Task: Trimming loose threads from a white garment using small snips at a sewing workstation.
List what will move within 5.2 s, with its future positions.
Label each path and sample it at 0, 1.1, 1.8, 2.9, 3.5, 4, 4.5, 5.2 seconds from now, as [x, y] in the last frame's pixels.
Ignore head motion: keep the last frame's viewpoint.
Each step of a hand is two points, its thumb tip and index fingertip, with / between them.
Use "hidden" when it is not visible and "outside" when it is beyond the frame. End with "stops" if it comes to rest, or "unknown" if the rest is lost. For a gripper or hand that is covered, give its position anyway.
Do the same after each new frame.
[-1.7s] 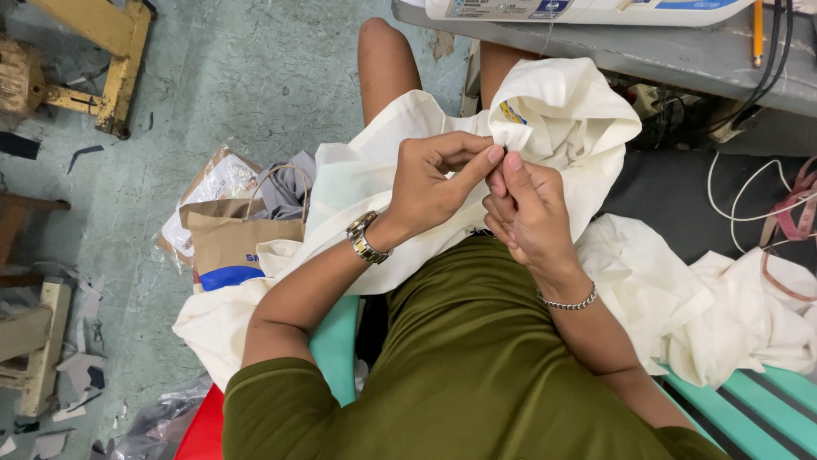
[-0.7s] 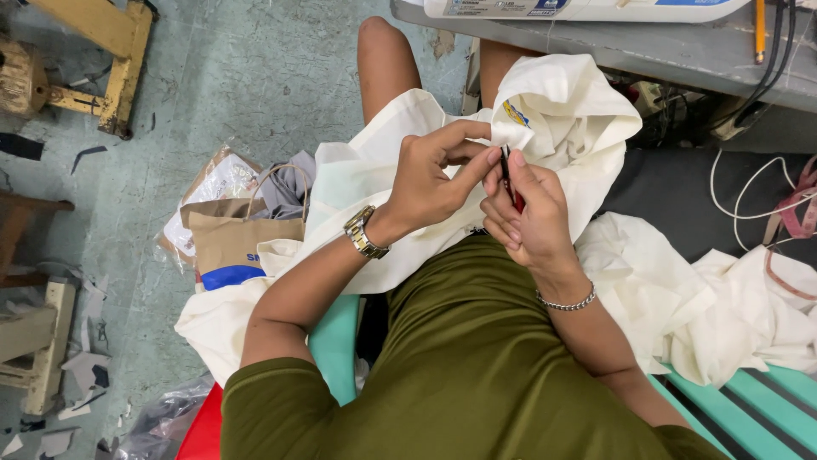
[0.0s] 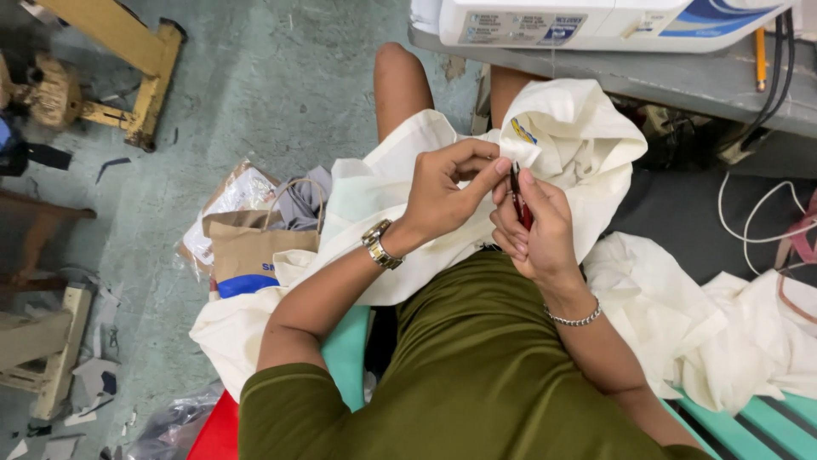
white garment with blue and yellow logo: [517, 155] [517, 156] [517, 156] [515, 155] [518, 157] [515, 157] [510, 154] [509, 177]
red-handled thread snips: [520, 198] [517, 198] [515, 198] [516, 196] [517, 200] [517, 203] [515, 202] [492, 190]
left hand: [506, 162]/[512, 159] [508, 160]/[514, 164] [502, 162]/[510, 160] [496, 161]/[505, 162] [499, 166]/[503, 172] [499, 169]/[502, 174] [502, 171]/[504, 167] [486, 158]/[481, 163]
right hand: [528, 169]/[491, 197] [527, 169]/[491, 202] [523, 168]/[500, 207] [526, 166]/[496, 205] [524, 169]/[500, 209] [525, 167]/[504, 209] [522, 163]/[490, 202] [787, 437]/[792, 442]

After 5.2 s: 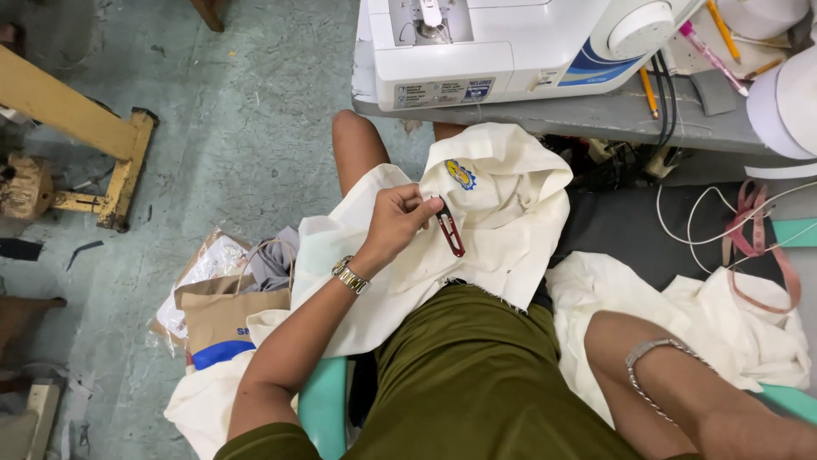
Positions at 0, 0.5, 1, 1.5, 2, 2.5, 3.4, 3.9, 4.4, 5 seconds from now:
white garment with blue and yellow logo: [462, 217] [467, 218] [469, 218] [472, 202] [492, 228] [481, 234] [480, 241] [497, 232] [487, 223] [478, 215]
red-handled thread snips: [449, 230] [448, 226] [447, 228] [487, 221] [553, 206] [534, 211] [592, 178] [677, 152] [702, 151] hidden
left hand: [439, 203]/[436, 208] [436, 198]/[431, 206] [435, 197]/[432, 204] [482, 194]/[474, 199] [505, 186]/[504, 185] [495, 200]/[498, 205] [471, 217]/[483, 225] [454, 230]/[463, 236] [467, 203]/[459, 222] [507, 266]/[487, 250]

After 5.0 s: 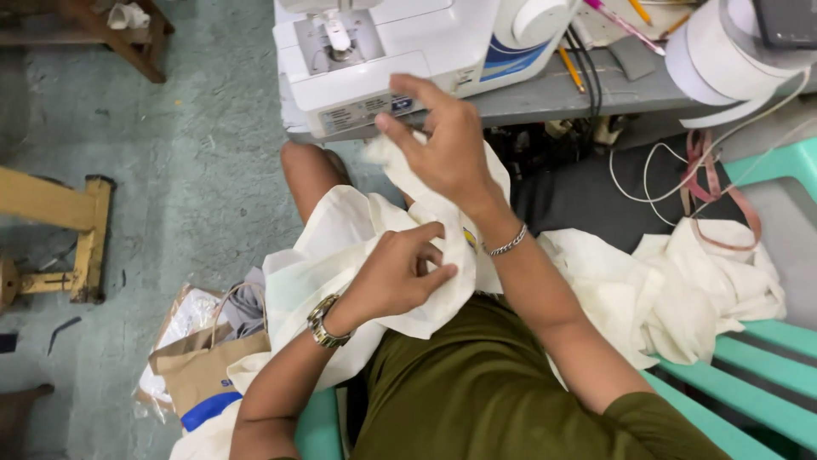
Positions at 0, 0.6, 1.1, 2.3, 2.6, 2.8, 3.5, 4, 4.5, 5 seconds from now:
white garment with blue and yellow logo: [415, 224] [431, 221] [433, 199] [411, 196] [408, 218] [402, 213] [406, 209] [408, 202] stops
red-handled thread snips: hidden hidden hidden [439, 217] [435, 234] stops
left hand: [454, 268]/[430, 256] [409, 202]/[408, 202] [399, 190]/[407, 205] [407, 200]/[407, 190] [406, 202]/[408, 194] [407, 202]/[409, 196] [409, 203]/[412, 197] [402, 202]/[406, 193] [408, 204]/[412, 197] [408, 205]/[413, 200]
right hand: [381, 116]/[393, 77] [412, 256]/[397, 263] [405, 184]/[405, 227] [423, 210]/[412, 233] [441, 202]/[403, 238] [431, 205]/[403, 238] stops

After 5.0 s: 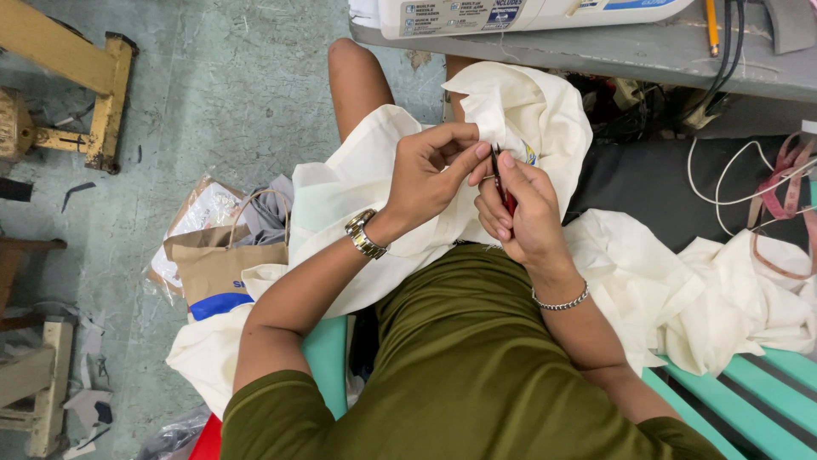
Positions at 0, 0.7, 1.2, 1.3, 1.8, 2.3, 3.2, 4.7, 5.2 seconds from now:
white garment with blue and yellow logo: [488, 141] [488, 139] [495, 141] [495, 142] [406, 222] [415, 223] [485, 121] stops
red-handled thread snips: [503, 183] [501, 182] [503, 187] [502, 189] [498, 194] [512, 173] [499, 158] stops
left hand: [488, 146]/[494, 142] [487, 147]/[492, 145] [484, 156]/[496, 140] [484, 157]/[492, 139] [473, 171]/[481, 155] [471, 153]/[480, 152] [487, 115]/[494, 114] [478, 121]/[480, 115] [475, 126]/[477, 115]
right hand: [507, 155]/[469, 177] [506, 154]/[469, 179] [510, 153]/[478, 190] [510, 155]/[479, 192] [500, 163]/[486, 207] [505, 146]/[501, 188] [510, 127]/[477, 159] stops

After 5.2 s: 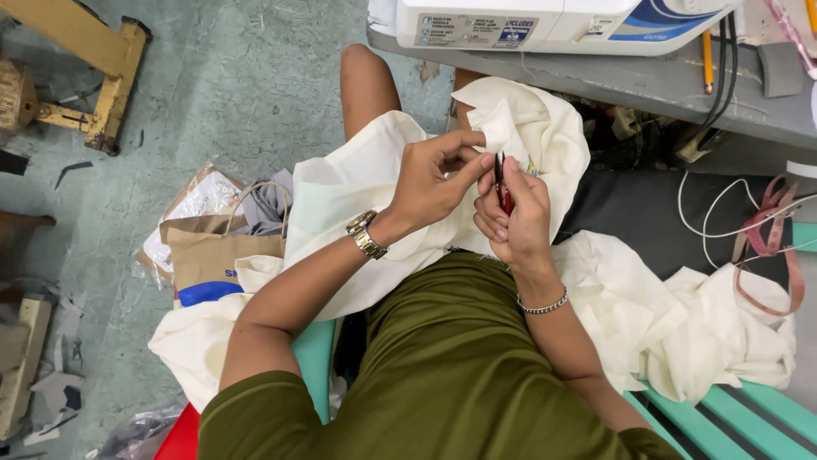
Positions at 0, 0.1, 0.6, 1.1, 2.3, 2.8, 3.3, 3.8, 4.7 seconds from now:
white garment with blue and yellow logo: [493, 146] [493, 146] [492, 147] [490, 145] [491, 148] [492, 145] [491, 145] [494, 150] [497, 173]
red-handled thread snips: [503, 189] [503, 190] [498, 187] [500, 187] [497, 187] [501, 186] [498, 185] [498, 190] [525, 206]
left hand: [485, 156]/[489, 145] [487, 158]/[489, 147] [485, 157]/[486, 148] [482, 153]/[484, 148] [484, 154]/[488, 152] [483, 157]/[485, 150] [479, 151]/[485, 154] [480, 150]/[485, 149] [504, 185]/[502, 183]
right hand: [514, 158]/[479, 188] [514, 158]/[480, 190] [507, 157]/[486, 193] [509, 156]/[479, 190] [506, 156]/[485, 194] [511, 157]/[479, 185] [508, 158]/[478, 187] [504, 157]/[484, 191] [508, 197]/[507, 208]

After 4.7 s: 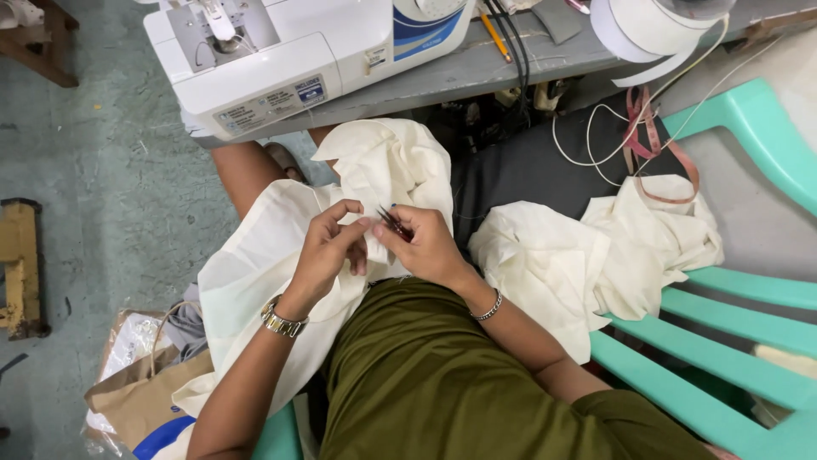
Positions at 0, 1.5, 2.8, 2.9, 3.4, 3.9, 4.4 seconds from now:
white garment with blue and yellow logo: [357, 211] [324, 241] [302, 209] [309, 223] [305, 228] [302, 225] [306, 212]
red-handled thread snips: [397, 226] [372, 242] [345, 233] [353, 225] [355, 235] [360, 228] [359, 226]
left hand: [366, 219]/[366, 217] [325, 211]/[323, 215] [313, 203]/[319, 202] [321, 203]/[323, 199] [328, 211]/[328, 207] [333, 215]/[330, 217] [339, 214]/[335, 226]
right hand: [378, 226]/[383, 235] [357, 250]/[369, 253] [334, 206]/[326, 237] [344, 203]/[334, 231] [345, 203]/[333, 232] [358, 195]/[341, 230] [356, 193]/[346, 237]

